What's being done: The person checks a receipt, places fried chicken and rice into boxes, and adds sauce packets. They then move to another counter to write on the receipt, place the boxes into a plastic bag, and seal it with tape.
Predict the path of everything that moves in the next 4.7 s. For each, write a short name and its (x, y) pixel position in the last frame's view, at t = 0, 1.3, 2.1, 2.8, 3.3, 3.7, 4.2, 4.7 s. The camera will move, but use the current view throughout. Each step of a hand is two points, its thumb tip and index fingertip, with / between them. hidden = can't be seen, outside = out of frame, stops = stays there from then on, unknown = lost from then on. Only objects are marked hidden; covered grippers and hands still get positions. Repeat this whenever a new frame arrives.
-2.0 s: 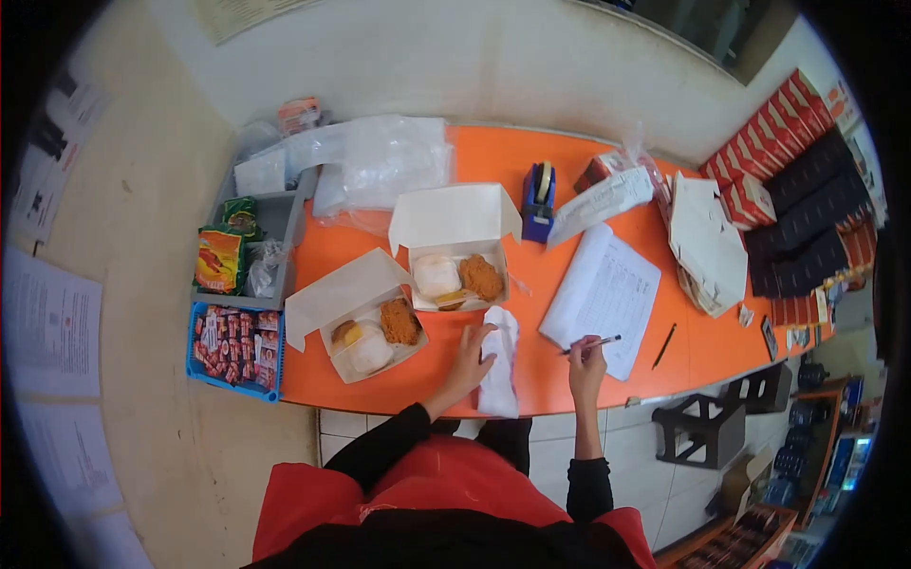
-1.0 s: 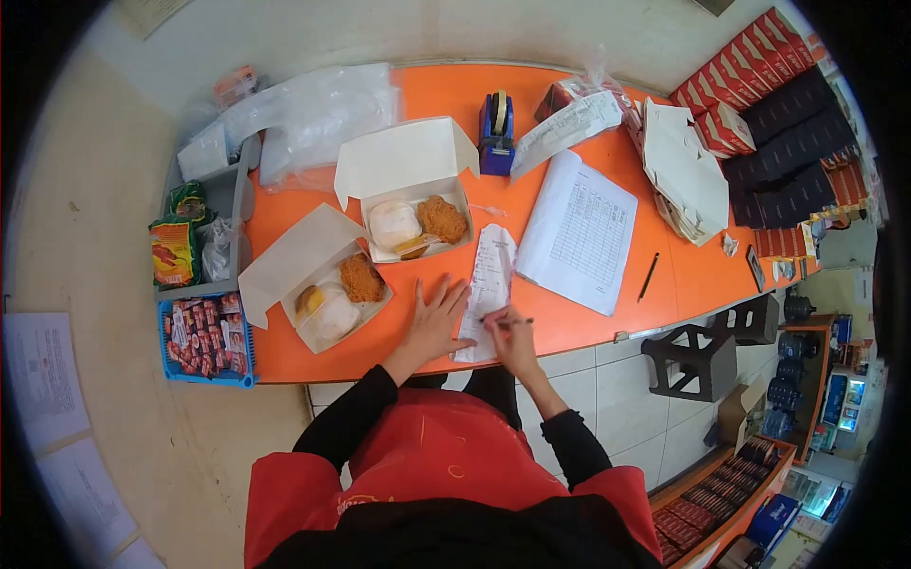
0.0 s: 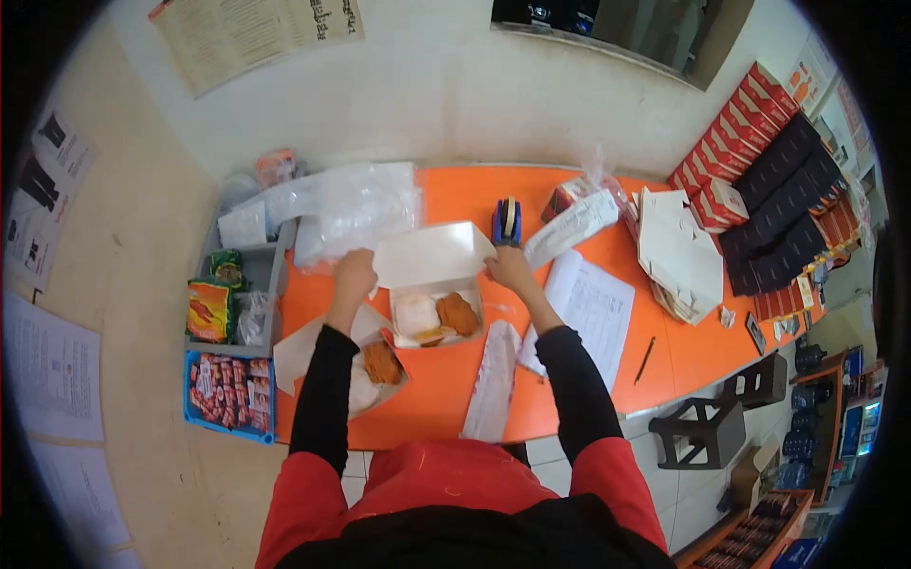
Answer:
cream fried chicken box: (434, 299) (480, 317) stops
cream fried chicken box: (363, 366) (363, 366) (371, 396) (378, 366) (387, 354) stops
clear plastic carrier bag: (359, 213) (359, 213) (359, 213) (359, 213) (361, 215) (448, 165) (341, 271) (326, 296)
left hand: (368, 269)/(370, 264) (430, 380)/(417, 350) (338, 428)/(325, 394) (350, 392)/(350, 371) (360, 267)/(355, 248) (360, 247)/(359, 231) (251, 262)/(279, 230) (328, 315)/(328, 297)
right hand: (487, 261)/(493, 263) (482, 332)/(482, 315) (410, 414)/(399, 373) (377, 213)/(372, 211) (367, 206)/(373, 205) (498, 134)/(488, 147) (432, 286)/(447, 277) (361, 308)/(357, 298)

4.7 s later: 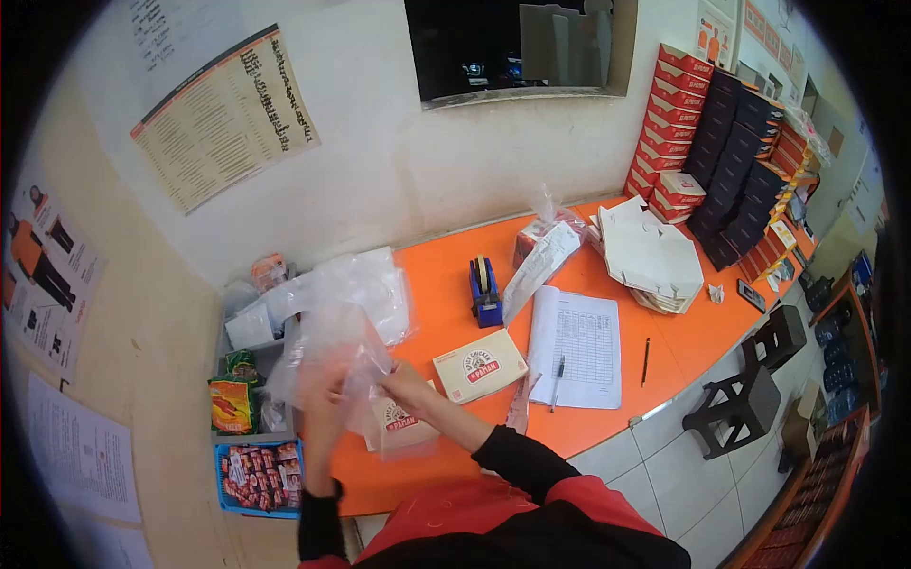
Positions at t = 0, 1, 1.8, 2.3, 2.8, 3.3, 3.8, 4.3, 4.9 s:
cream fried chicken box: (480, 366) (480, 366) (480, 366) (480, 366) (480, 366) (477, 367) (467, 363) (356, 404) (345, 413)
cream fried chicken box: (400, 420) (400, 420) (401, 439) (350, 351) (372, 403) (347, 402) (347, 402) (347, 402) hidden
clear plastic carrier bag: (335, 370) (288, 276) (329, 331) (341, 384) (387, 414) (348, 406) (348, 406) (359, 417) (338, 395)
left hand: (338, 384)/(336, 369) (218, 363)/(208, 341) (346, 400)/(345, 384) (364, 434)/(364, 409) (346, 392)/(364, 379) (436, 430)/(452, 429) (413, 425)/(402, 403) (351, 470)/(347, 469) (257, 435)/(254, 419)
right hand: (365, 374)/(361, 367) (375, 240)/(358, 215) (400, 431)/(395, 419) (372, 368)/(366, 362) (389, 401)/(379, 396) (427, 357)/(427, 357) (432, 348)/(434, 350) (361, 379)/(361, 393) (355, 327)/(370, 312)

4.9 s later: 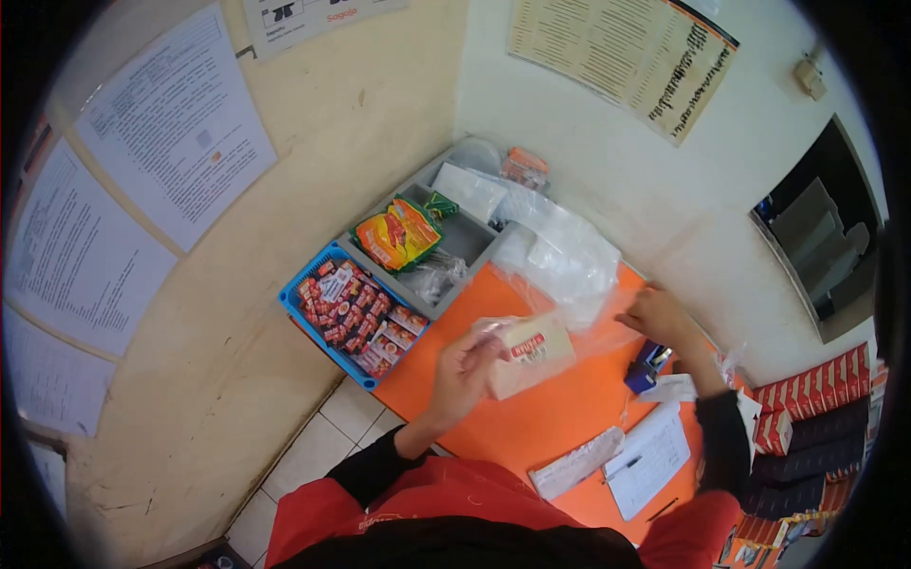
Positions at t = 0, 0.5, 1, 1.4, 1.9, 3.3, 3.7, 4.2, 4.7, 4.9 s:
cream fried chicken box: (528, 354) (528, 354) (528, 354) (528, 354) (528, 354) (528, 354) (528, 354) (528, 354) (517, 365) (506, 390)
clear plastic carrier bag: (538, 346) (515, 356) (515, 356) (515, 356) (515, 356) (513, 351) (526, 358) (554, 354) (516, 384) (511, 402)
left hand: (500, 344)/(509, 326) (454, 333)/(454, 326) (426, 293)/(421, 290) (423, 284)/(418, 281) (421, 286)/(415, 286) (473, 337)/(479, 332) (498, 347)/(508, 341) (500, 354)/(477, 313) (503, 402)/(506, 379) (509, 433)/(520, 413)
right hand: (618, 324)/(635, 325) (442, 268)/(427, 251) (466, 235)/(462, 241) (432, 276)/(429, 271) (505, 211)/(502, 210) (478, 376)/(453, 351) (508, 390)/(501, 348) (606, 410)/(633, 361) (534, 396)/(535, 377) (526, 426)/(521, 393)

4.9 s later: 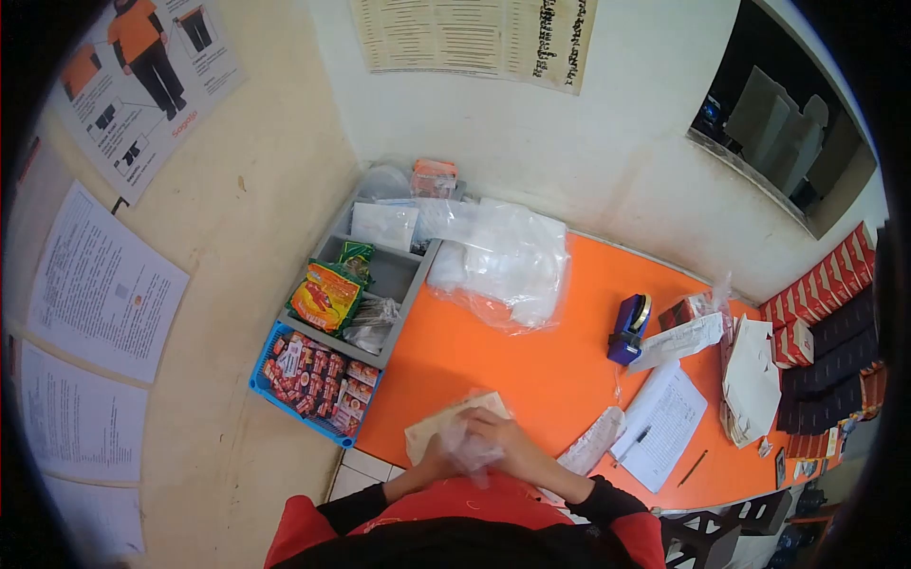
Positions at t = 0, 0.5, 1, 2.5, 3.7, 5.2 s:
cream fried chicken box: (453, 427) (446, 441) (440, 456) (472, 412) (491, 424) (485, 413)
clear plastic carrier bag: (461, 437) (474, 442) (445, 437) (463, 412) (484, 418) (477, 402)
thin clear plastic tie: (618, 387) (618, 387) (618, 387) (529, 375) (502, 440) (478, 419)
left hand: (480, 459)/(484, 438) (527, 421)/(536, 406) (508, 399)/(540, 394) (468, 412)/(474, 407) (493, 413)/(501, 410) (480, 409)/(483, 393)
right hand: (476, 461)/(461, 431) (459, 455)/(447, 441) (451, 427)/(431, 405) (540, 393)/(541, 392) (509, 452)/(518, 459) (485, 434)/(484, 423)

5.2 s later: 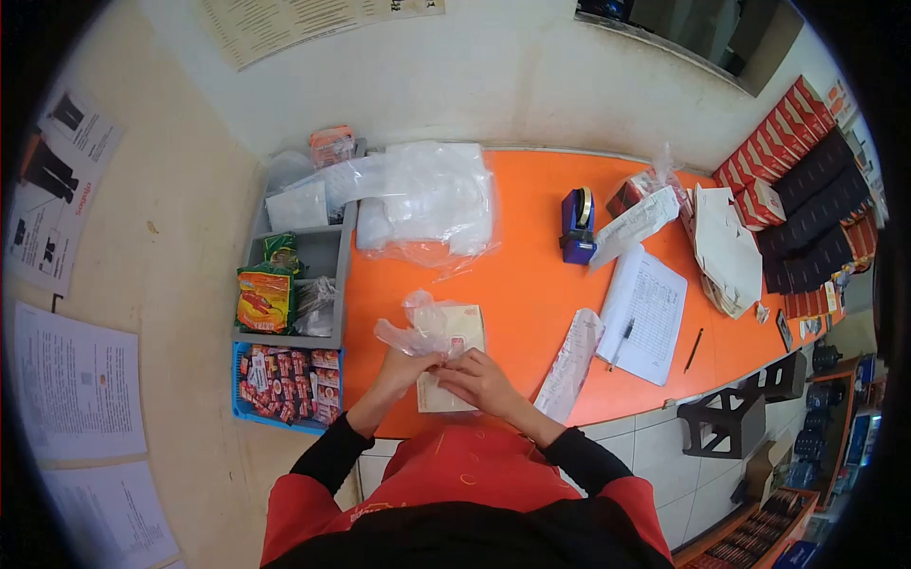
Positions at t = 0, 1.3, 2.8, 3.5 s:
thin clear plastic tie: (438, 366) (465, 352) hidden hidden
left hand: (440, 354)/(438, 337) (448, 360)/(448, 353) (576, 285)/(573, 270) (579, 250)/(575, 253)
right hand: (452, 379)/(445, 368) (470, 350)/(471, 348) (589, 243)/(588, 239) (600, 298)/(601, 302)

